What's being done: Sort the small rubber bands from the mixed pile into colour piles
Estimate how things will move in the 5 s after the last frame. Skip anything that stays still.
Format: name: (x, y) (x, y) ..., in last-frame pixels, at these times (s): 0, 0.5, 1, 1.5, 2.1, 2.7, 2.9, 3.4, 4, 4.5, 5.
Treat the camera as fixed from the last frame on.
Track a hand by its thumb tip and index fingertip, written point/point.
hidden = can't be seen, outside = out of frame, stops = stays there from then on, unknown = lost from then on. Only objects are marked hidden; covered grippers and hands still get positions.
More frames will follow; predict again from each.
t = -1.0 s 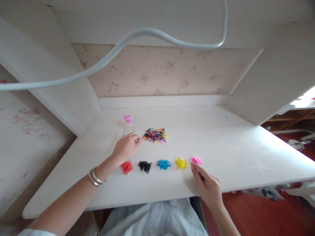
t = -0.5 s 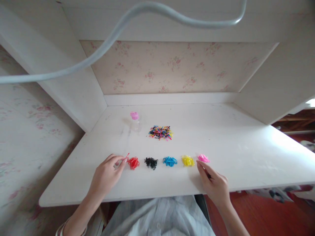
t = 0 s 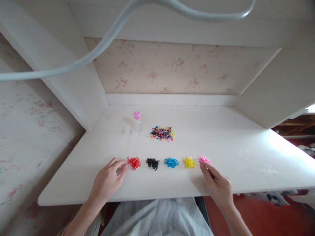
pink rubber band: (169, 140) (169, 140) (170, 139) (176, 135) (201, 149) hidden hidden hidden hidden hidden hidden
pink rubber band: hidden hidden hidden hidden hidden hidden hidden hidden hidden (174, 133) (204, 156)
left hand: (126, 166)/(127, 164) (126, 162)/(130, 159) (124, 161)/(128, 159) (125, 162)/(128, 158) (125, 162)/(128, 158) (137, 154)/(137, 152) (159, 150)/(158, 152) (171, 140)/(168, 141) (170, 139)/(166, 140) (176, 137)/(174, 139) (202, 158)/(201, 160)
right hand: (201, 168)/(199, 163) (176, 143)/(175, 143) (174, 138)/(174, 140) (180, 136)/(178, 137) (207, 150)/(204, 152) (216, 163)/(211, 162) (219, 161)/(216, 160) (223, 161)/(220, 160) stops

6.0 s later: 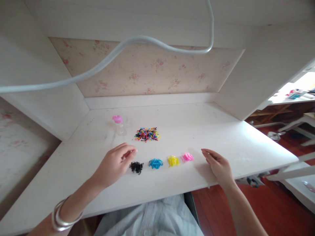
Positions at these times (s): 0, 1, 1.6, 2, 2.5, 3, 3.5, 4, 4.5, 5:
pink rubber band: hidden (153, 136) (160, 134) (170, 135) (190, 154) hidden hidden hidden hidden hidden
black rubber band: hidden hidden (157, 141) (160, 146) (160, 146) (160, 146) (160, 145) (135, 157) (135, 165) hidden
left hand: (135, 152)/(135, 155) (97, 175)/(89, 187) (98, 175)/(92, 185) (99, 174)/(93, 185) (102, 174)/(96, 184) (149, 157)/(147, 161) (160, 146)/(158, 148) (131, 159)/(131, 163) (131, 168)/(132, 170) (107, 169)/(105, 174)
right hand: (203, 152)/(201, 151) (154, 136)/(155, 137) (164, 135)/(162, 136) (174, 136)/(173, 138) (196, 157)/(196, 156) (201, 161)/(196, 158) (201, 161)/(197, 158) (200, 161)/(197, 158) (200, 160)/(197, 157) (194, 153)/(192, 150)

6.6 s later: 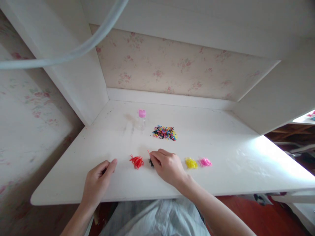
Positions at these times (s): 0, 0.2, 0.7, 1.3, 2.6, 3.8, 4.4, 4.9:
red rubber band: (149, 152) (139, 158) (138, 158) hidden hidden hidden hidden hidden
left hand: (116, 163)/(110, 176) (117, 163)/(110, 176) (117, 163)/(111, 175) (122, 161)/(115, 174) (156, 136)/(155, 136) (131, 169)/(131, 167) (116, 165)/(114, 176) unknown
right hand: (154, 155)/(153, 159) (144, 162)/(145, 167) (143, 164)/(145, 168) (175, 170)/(169, 166) (203, 173)/(200, 169) (201, 172)/(197, 168) (183, 145)/(179, 145) (179, 140)/(177, 140)

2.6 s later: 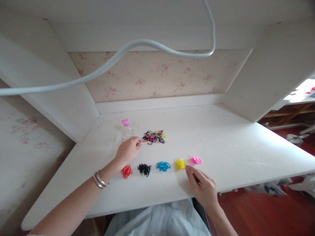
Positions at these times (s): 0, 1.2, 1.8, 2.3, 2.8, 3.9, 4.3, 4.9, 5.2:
left hand: (141, 142)/(141, 143) (117, 179)/(118, 177) (101, 178)/(101, 189) unknown
right hand: (188, 172)/(186, 168) (186, 171)/(184, 168) (164, 147)/(162, 148) (166, 142)/(165, 143) (168, 140)/(168, 144) (187, 164)/(185, 161) (202, 161)/(199, 159) stops

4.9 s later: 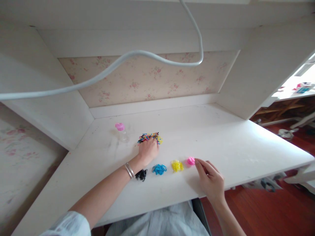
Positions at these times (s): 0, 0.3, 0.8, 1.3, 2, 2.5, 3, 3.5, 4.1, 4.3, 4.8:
black rubber band: hidden hidden hidden (150, 141) (142, 156) (138, 171) hidden hidden hidden hidden hidden
black rubber band: hidden hidden hidden hidden hidden hidden hidden hidden (145, 146) (143, 146) (139, 169)
left hand: (158, 144)/(155, 144) (156, 145)/(154, 145) (156, 145)/(153, 144) (152, 143)/(151, 144) (138, 160)/(139, 161) (134, 174)/(135, 178) (105, 179)/(104, 176) (93, 184)/(94, 182) (95, 185)/(96, 183) stops
right hand: (196, 163)/(194, 160) (196, 164)/(194, 160) (196, 164)/(193, 161) (196, 164)/(193, 161) (195, 164)/(193, 162) (194, 163)/(192, 162) (182, 160)/(180, 160) (143, 149)/(145, 150) (145, 146)/(146, 149) (144, 147)/(144, 149) (141, 169)/(140, 171)

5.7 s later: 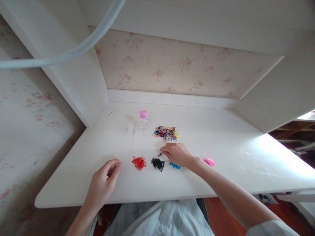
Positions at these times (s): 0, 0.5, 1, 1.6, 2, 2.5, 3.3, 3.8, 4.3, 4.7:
pink rubber band: hidden hidden (167, 139) (211, 158) hidden hidden hidden hidden hidden hidden
pink rubber band: hidden hidden hidden hidden hidden hidden (161, 133) (204, 158) (210, 160) hidden
left hand: (120, 166)/(120, 165) (121, 167)/(120, 165) (121, 167)/(119, 165) (121, 163)/(119, 162) (136, 156)/(133, 153) (160, 146)/(159, 147) (162, 136)/(161, 137) (204, 158)/(202, 159) (209, 160)/(208, 163) (200, 148)/(198, 149)
right hand: (165, 151)/(162, 153) (168, 146)/(165, 145) (169, 142)/(167, 143) (216, 159)/(211, 159) (219, 161)/(213, 161) (227, 159)/(223, 158) stops

